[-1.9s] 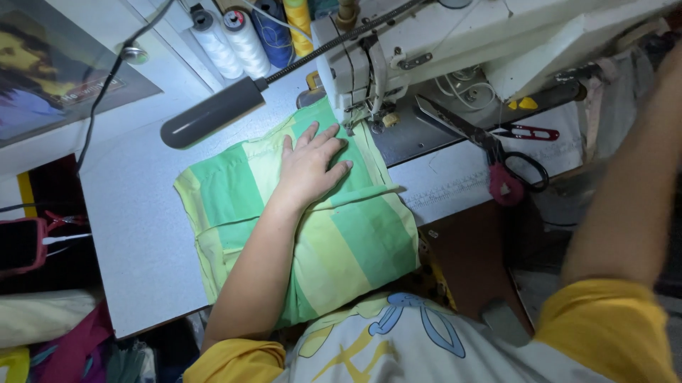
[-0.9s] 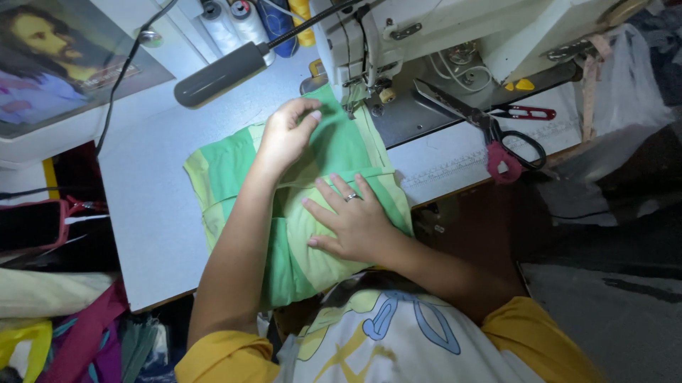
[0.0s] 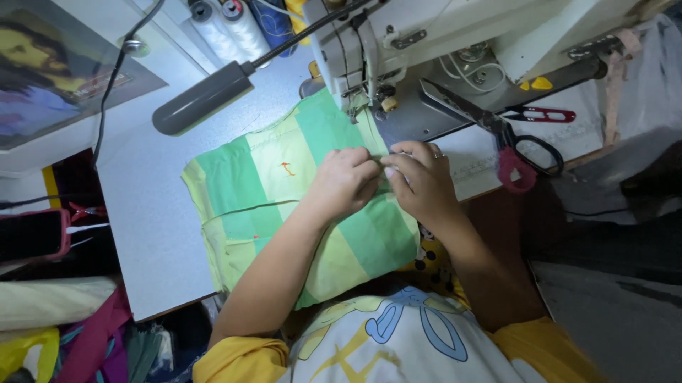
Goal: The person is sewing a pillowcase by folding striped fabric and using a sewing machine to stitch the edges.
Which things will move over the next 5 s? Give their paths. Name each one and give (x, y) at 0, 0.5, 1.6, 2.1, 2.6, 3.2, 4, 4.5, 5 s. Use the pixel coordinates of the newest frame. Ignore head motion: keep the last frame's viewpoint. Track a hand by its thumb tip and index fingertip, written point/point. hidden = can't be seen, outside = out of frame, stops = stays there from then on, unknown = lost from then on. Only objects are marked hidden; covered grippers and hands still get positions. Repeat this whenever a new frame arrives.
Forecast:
left hand: (377, 180)/(368, 179) (367, 180)/(364, 170) (372, 167)/(367, 162) (370, 160)/(359, 160) (360, 146)/(352, 156) (362, 145)/(353, 158) (363, 143)/(354, 157) (365, 144)/(355, 156) (356, 154)/(353, 146)
right hand: (388, 170)/(380, 163) (297, 172)/(291, 162) (392, 151)/(389, 152) (384, 174)/(384, 175) (377, 141)/(372, 141) (379, 149)/(371, 151) (382, 162)/(365, 148) (384, 173)/(373, 158) (383, 173)/(378, 140)

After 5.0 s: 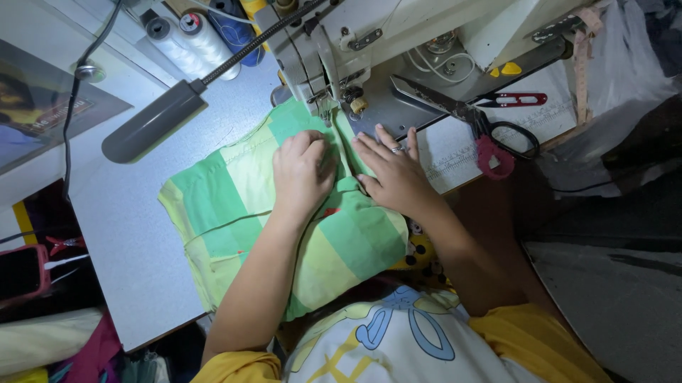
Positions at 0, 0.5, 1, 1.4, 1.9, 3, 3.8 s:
green striped pillowcase: (283, 213) (285, 212) (285, 209) (284, 209) (286, 200) (279, 189) (268, 187)
left hand: (332, 161)/(328, 154) (340, 169)/(331, 142) (339, 169)/(329, 140) (339, 167)/(328, 138) (332, 149)/(316, 117) (292, 143)/(281, 119) (227, 351)/(211, 314)
right hand: (361, 177)/(352, 144) (355, 167)/(348, 165) (357, 164)/(345, 159) (358, 162)/(344, 155) (350, 144)/(340, 137) outside outside

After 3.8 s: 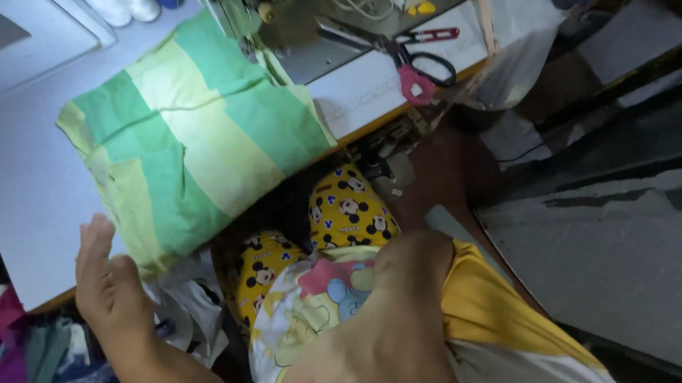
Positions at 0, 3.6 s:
left hand: (122, 256)/(107, 225) (287, 285)/(271, 268)

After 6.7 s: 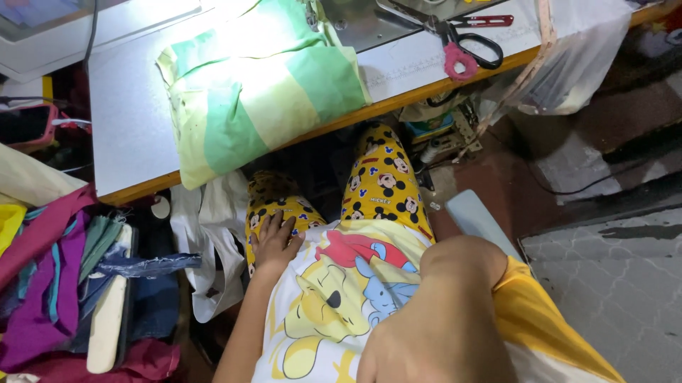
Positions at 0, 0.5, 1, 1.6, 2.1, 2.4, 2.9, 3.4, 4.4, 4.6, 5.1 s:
green striped pillowcase: (261, 87) (261, 87) (251, 82) (253, 76) (252, 75) (255, 76) (260, 80) (247, 74) (249, 77) (250, 81) (256, 86)
left hand: (304, 229)/(293, 216) (299, 230)/(293, 216) (187, 186)/(204, 174) (179, 129)/(152, 118) (173, 126)/(150, 110) (253, 79)/(231, 37) (260, 82)/(236, 40) (268, 35)/(279, 24) (249, 41)/(256, 29) (256, 101)/(246, 80) (209, 90)/(204, 103)

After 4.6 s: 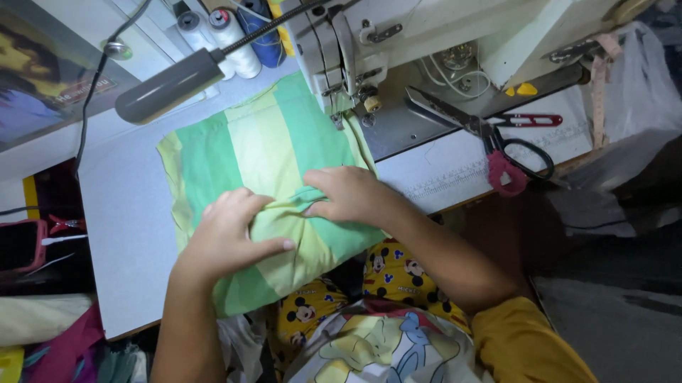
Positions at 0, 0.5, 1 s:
left hand: (290, 247)/(273, 207) (231, 226)/(223, 228) (187, 240)/(200, 241)
right hand: (307, 211)/(305, 187) (322, 210)/(315, 185) (321, 211)/(316, 197)

